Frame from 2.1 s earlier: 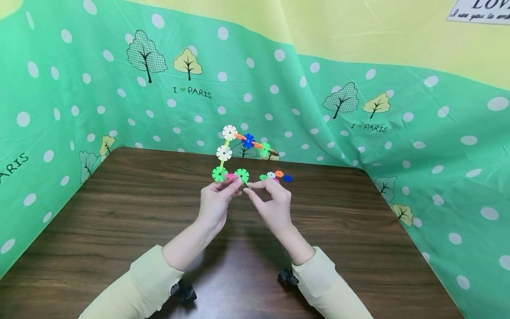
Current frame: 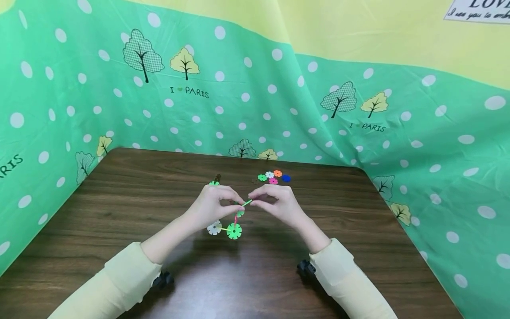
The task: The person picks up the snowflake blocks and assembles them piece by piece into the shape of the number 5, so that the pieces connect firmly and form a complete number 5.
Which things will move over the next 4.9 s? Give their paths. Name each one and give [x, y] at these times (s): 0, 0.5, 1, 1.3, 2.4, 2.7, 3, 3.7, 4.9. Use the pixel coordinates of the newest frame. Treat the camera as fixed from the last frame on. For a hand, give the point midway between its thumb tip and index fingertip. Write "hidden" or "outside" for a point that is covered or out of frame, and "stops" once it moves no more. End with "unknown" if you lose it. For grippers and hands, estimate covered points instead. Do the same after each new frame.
multicolored snowflake block assembly: [215, 227] [210, 227] [208, 226] [207, 225] [209, 222] [211, 220] [213, 216] [219, 214] [223, 225]
blue snowflake block: [286, 178] [286, 178] [286, 180] [286, 180] [281, 172] [276, 173] [269, 176] [254, 187] [248, 190]
left hand: [252, 209] [246, 208] [243, 208] [243, 207] [241, 199] [242, 196] [244, 194] [249, 197] [249, 199]
right hand: [260, 202] [283, 182] [293, 181] [293, 180] [289, 174] [284, 173] [277, 176] [263, 185] [257, 188]

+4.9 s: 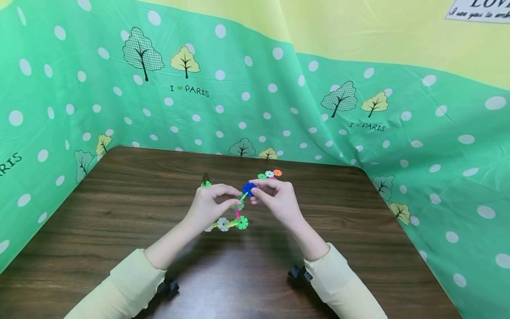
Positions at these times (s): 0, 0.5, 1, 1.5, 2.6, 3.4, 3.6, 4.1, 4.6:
blue snowflake block: [249, 190] [245, 192] [240, 190] stops
pink snowflake block: [273, 181] [273, 181] [273, 181] [273, 181] [273, 181] [278, 177] [276, 176] [265, 182] [254, 189]
left hand: [249, 198] [250, 190] [242, 190] stops
right hand: [257, 188] [256, 190] [265, 184] [274, 179] [281, 182] [289, 177] [287, 177] [277, 183] [266, 192]

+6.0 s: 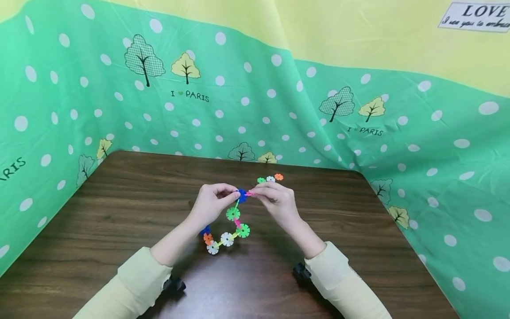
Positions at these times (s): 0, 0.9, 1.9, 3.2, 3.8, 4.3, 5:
multicolored snowflake block assembly: [227, 239] [225, 242] [239, 240] [237, 238] stops
blue snowflake block: [241, 196] [243, 198] [235, 194] [227, 196] stops
pink snowflake block: [249, 194] [249, 197] [242, 188] [232, 187] stops
orange snowflake block: [279, 176] [279, 176] [279, 176] [279, 177] [280, 186] [284, 186] [279, 173]
left hand: [247, 195] [250, 196] [247, 194] [237, 193] stops
right hand: [258, 195] [260, 196] [259, 185] [285, 180] [288, 187] [290, 186] [285, 172]

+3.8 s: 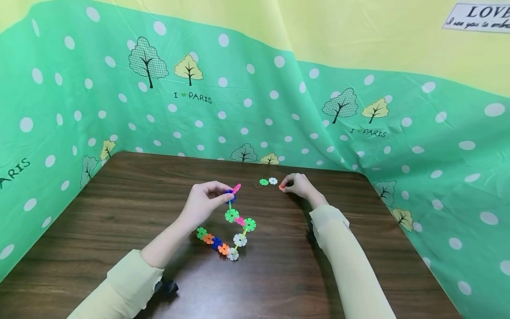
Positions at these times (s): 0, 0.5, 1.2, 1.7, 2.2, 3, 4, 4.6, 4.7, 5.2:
orange snowflake block: [282, 187] [287, 187] [281, 175] [265, 178] [251, 181] [249, 184] [247, 182] [240, 181] stops
left hand: [241, 195] [240, 194] [243, 192] [245, 192] [247, 193] [247, 193] [248, 181] [242, 181] stops
right hand: [290, 189] [293, 187] [287, 173] [271, 174] [259, 179] [256, 181] [256, 179] [268, 173] [270, 173] [277, 175]

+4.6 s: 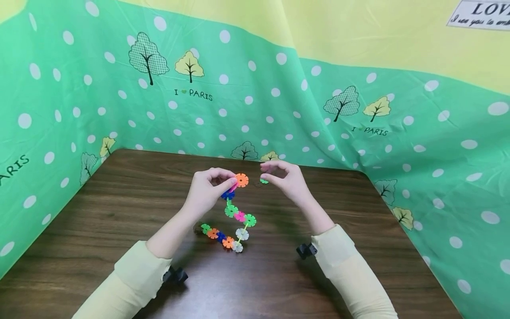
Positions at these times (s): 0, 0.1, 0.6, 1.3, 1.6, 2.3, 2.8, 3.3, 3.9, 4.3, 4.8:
white snowflake block: [274, 179] [274, 179] [274, 179] [274, 179] [275, 183] [276, 183] [279, 178] [278, 171] [263, 176] [254, 182] [252, 181]
right hand: [269, 171] [271, 172] [278, 173] [281, 179] [282, 182] [285, 185] [289, 178] [289, 171] [276, 179] [267, 184] [264, 184]

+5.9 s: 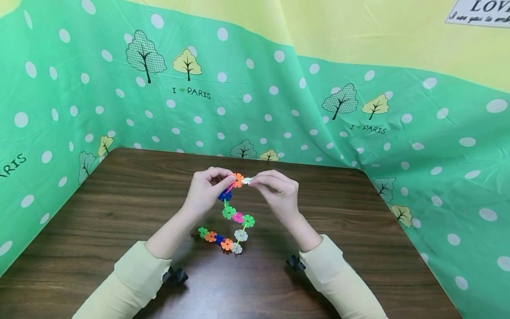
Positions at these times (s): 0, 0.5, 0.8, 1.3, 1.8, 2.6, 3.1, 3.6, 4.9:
orange snowflake block: [238, 181] [238, 181] [236, 180] [233, 180] stops
green snowflake block: [263, 179] [263, 179] [263, 179] [263, 179] [263, 179] [263, 179] [263, 179] [266, 181] [271, 170]
right hand: [258, 183] [258, 183] [255, 182] [252, 181] [266, 173] [272, 176] [270, 178] [272, 181] [277, 171]

